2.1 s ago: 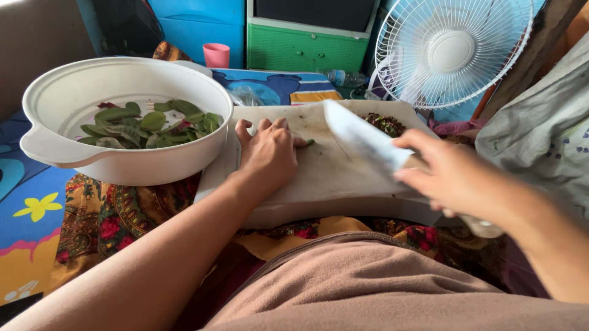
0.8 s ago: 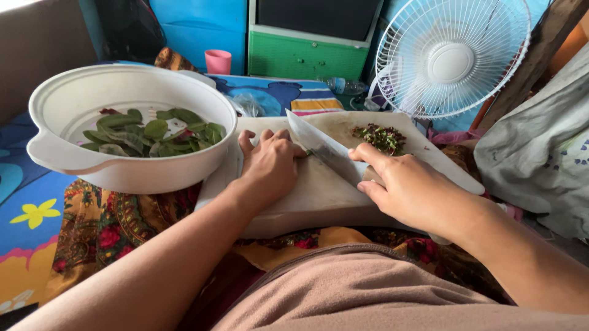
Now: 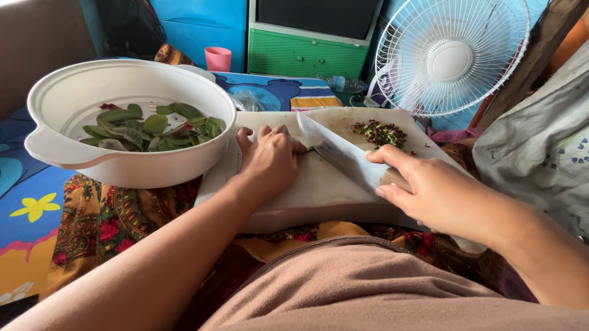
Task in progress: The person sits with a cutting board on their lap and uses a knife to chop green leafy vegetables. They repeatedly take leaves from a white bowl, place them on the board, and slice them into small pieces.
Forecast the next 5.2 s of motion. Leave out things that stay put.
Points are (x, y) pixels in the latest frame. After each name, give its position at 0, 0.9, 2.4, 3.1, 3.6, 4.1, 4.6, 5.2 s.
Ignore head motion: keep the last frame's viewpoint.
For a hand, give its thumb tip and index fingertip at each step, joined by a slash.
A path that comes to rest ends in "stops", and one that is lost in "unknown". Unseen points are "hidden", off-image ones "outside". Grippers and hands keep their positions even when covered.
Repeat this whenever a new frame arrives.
large kitchen knife with wooden handle: (372, 171) (371, 159) (370, 176) (352, 167) (372, 172) (367, 165) (406, 168) (403, 168)
right hand: (382, 194)/(375, 162) (373, 177)/(367, 146) (373, 195)/(366, 158) (355, 183)/(351, 151) (374, 193)/(367, 158) (368, 185)/(365, 158) (408, 184)/(403, 153) (405, 188)/(401, 153)

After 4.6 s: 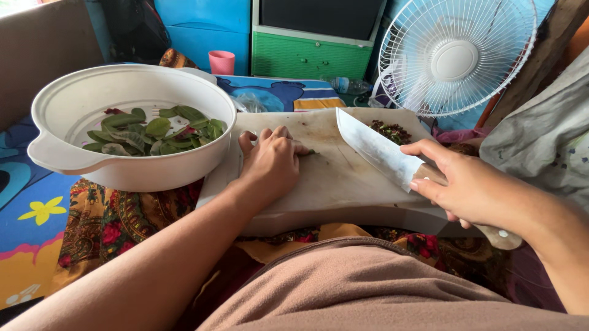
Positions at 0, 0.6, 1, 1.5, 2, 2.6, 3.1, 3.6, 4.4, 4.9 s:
large kitchen knife with wooden handle: (406, 168) (403, 169) (385, 161) (359, 165) (355, 163) (343, 161) (351, 165) (378, 180) (375, 147) (359, 165)
left hand: (293, 158)/(305, 155) (291, 154)/(302, 153) (304, 150)/(317, 147) (291, 157)/(303, 154) (292, 159)/(304, 151) (292, 162)/(304, 156) (293, 161)/(306, 156) (290, 159)/(304, 155) (291, 158)/(302, 153) (292, 158)/(298, 156)
right hand: (408, 185)/(403, 154) (405, 189)/(401, 154) (388, 183)/(383, 141) (362, 181)/(352, 146) (361, 180)/(358, 151) (354, 182)/(348, 150) (359, 183)/(350, 147) (388, 202)/(380, 168) (393, 171)/(391, 161) (370, 177)/(372, 181)

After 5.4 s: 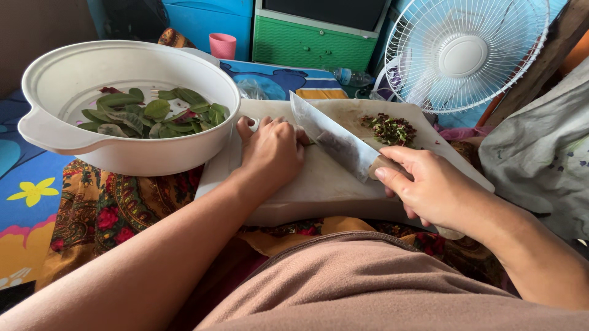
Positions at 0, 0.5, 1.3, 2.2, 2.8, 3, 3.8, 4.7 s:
large kitchen knife with wooden handle: (362, 159) (355, 156) (370, 166) (358, 159) (373, 166) (402, 159) (364, 161) (339, 152)
right hand: (373, 172)/(370, 155) (365, 166)/(365, 158) (380, 181)/(383, 173) (367, 173)/(374, 167) (382, 181)/(384, 182) (409, 175)/(410, 171) (374, 176)/(373, 176) (348, 164)/(356, 162)

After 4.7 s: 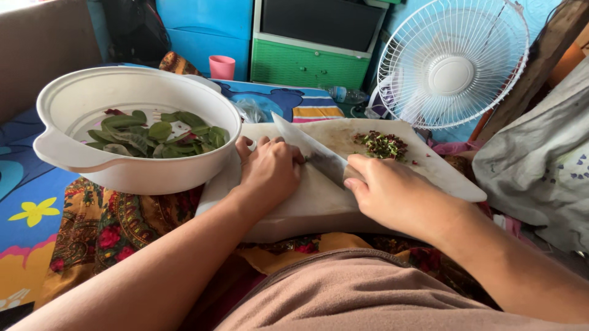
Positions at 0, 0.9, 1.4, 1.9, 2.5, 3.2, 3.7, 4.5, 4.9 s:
large kitchen knife with wooden handle: (337, 169) (373, 181) (378, 182) (389, 183) (402, 170) (365, 172) (361, 178) (364, 179) (352, 167)
right hand: (346, 181)/(354, 179) (385, 194)/(382, 187) (388, 197)/(388, 194) (405, 197)/(407, 199) (416, 185)/(414, 187) (375, 185)/(374, 183) (373, 195)/(371, 190) (374, 194)/(379, 199) (363, 180)/(365, 185)

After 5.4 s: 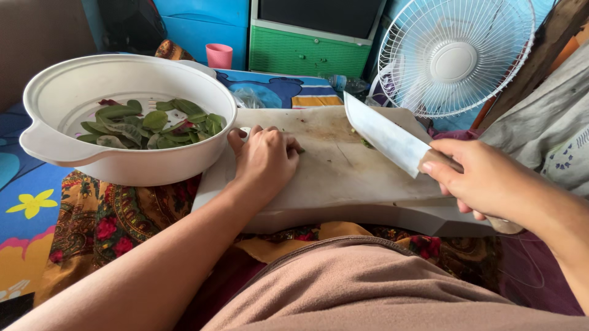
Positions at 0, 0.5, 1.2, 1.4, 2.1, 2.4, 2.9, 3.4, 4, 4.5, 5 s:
large kitchen knife with wooden handle: (411, 154) (364, 168) (354, 166) (345, 162) (381, 177) (366, 170) (354, 154) (393, 156) (366, 161) (354, 164) (354, 163)
left hand: (291, 154)/(294, 153) (292, 150)/(291, 148) (291, 151)/(294, 149) (292, 152)/(295, 151) (293, 150)/(294, 151) (292, 149)/(292, 153) (293, 149)/(296, 151) (294, 150)/(297, 137) (287, 146)/(288, 146) (288, 140)/(285, 143) (293, 153)/(292, 153)
right hand: (422, 167)/(423, 167) (374, 180)/(373, 178) (362, 179)/(371, 181) (355, 176)/(358, 165) (394, 192)/(397, 184) (384, 186)/(379, 174) (366, 168)/(364, 159) (407, 171)/(401, 171) (373, 173)/(373, 165) (362, 176)/(360, 174) (361, 174)/(360, 173)

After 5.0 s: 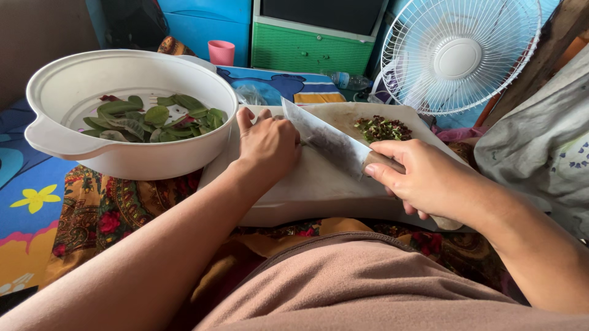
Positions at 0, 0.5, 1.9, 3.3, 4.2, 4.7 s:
large kitchen knife with wooden handle: (355, 157) (341, 157) (362, 155) (381, 174) (399, 160) (363, 165)
right hand: (361, 168)/(361, 167) (348, 169)/(355, 167) (373, 171)/(372, 165) (394, 192)/(391, 170) (408, 172)/(407, 174) (374, 177)/(371, 171)

